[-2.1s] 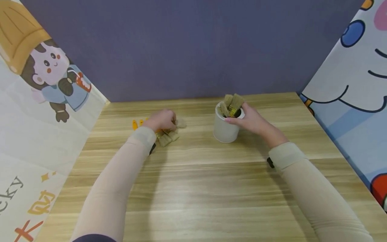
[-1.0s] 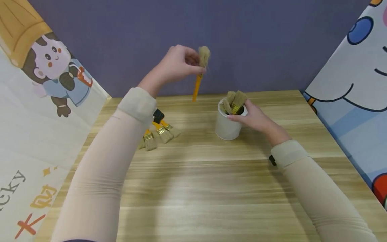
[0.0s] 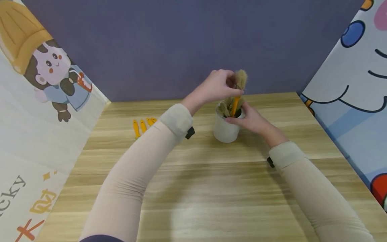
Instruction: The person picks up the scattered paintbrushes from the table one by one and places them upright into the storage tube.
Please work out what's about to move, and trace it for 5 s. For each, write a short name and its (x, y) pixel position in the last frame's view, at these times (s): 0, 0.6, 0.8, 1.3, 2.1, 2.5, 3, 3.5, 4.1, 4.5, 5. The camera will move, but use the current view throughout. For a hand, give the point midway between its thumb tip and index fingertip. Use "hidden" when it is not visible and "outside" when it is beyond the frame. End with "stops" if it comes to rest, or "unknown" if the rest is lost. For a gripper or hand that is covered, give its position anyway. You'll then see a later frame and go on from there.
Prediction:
orange-handled paintbrush: (238, 96) (233, 94) (233, 101) (229, 98) (225, 106) (230, 103) (233, 104) hidden hidden hidden hidden
orange-handled paintbrush: (137, 133) (137, 133) (137, 133) (137, 133) (137, 133) (137, 133) (137, 133) (137, 133) (137, 133) (137, 133) (133, 145)
left hand: (243, 88) (237, 86) (234, 90) (232, 91) (228, 99) (233, 95) (240, 95) (215, 83) (150, 110) (137, 138) (131, 143)

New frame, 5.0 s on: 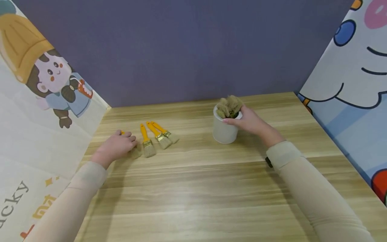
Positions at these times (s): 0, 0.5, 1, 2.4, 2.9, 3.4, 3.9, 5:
orange-handled paintbrush: (132, 145) (145, 107) (198, 82) (220, 103) (224, 108) hidden hidden hidden
left hand: (132, 147) (142, 111) (200, 78) (225, 101) (231, 94) (219, 91) (166, 109) (147, 144)

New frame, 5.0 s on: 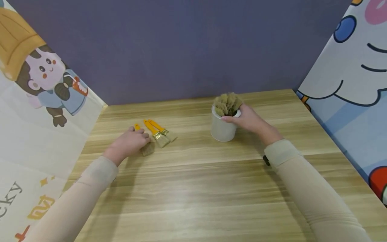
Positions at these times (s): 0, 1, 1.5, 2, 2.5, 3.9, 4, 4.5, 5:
orange-handled paintbrush: (143, 139) (201, 82) (230, 97) (226, 104) (230, 109) (231, 108) (231, 109) hidden hidden
left hand: (144, 143) (202, 83) (231, 90) (228, 101) (234, 102) (236, 99) (234, 96) (183, 105) (155, 131)

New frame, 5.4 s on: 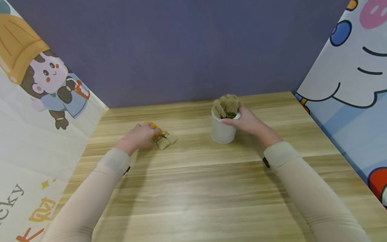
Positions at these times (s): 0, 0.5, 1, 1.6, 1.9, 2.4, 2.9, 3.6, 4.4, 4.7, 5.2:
orange-handled paintbrush: (157, 136) (157, 145) (155, 146) (200, 97) (221, 91) (228, 103) (228, 112) (229, 112) hidden hidden hidden
left hand: (157, 138) (158, 151) (162, 148) (202, 92) (223, 83) (232, 93) (233, 102) (234, 107) (219, 101) (187, 113) (169, 136)

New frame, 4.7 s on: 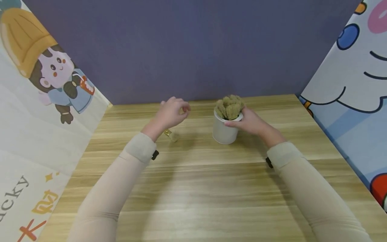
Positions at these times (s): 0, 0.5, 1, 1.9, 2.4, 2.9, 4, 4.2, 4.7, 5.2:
orange-handled paintbrush: (167, 132) (170, 132) (175, 128) (231, 94) (223, 99) (224, 100) (220, 107) (219, 107) (218, 108) (215, 108)
left hand: (191, 112) (172, 134) (176, 128) (225, 87) (229, 94) (232, 90) (231, 102) (231, 104) stops

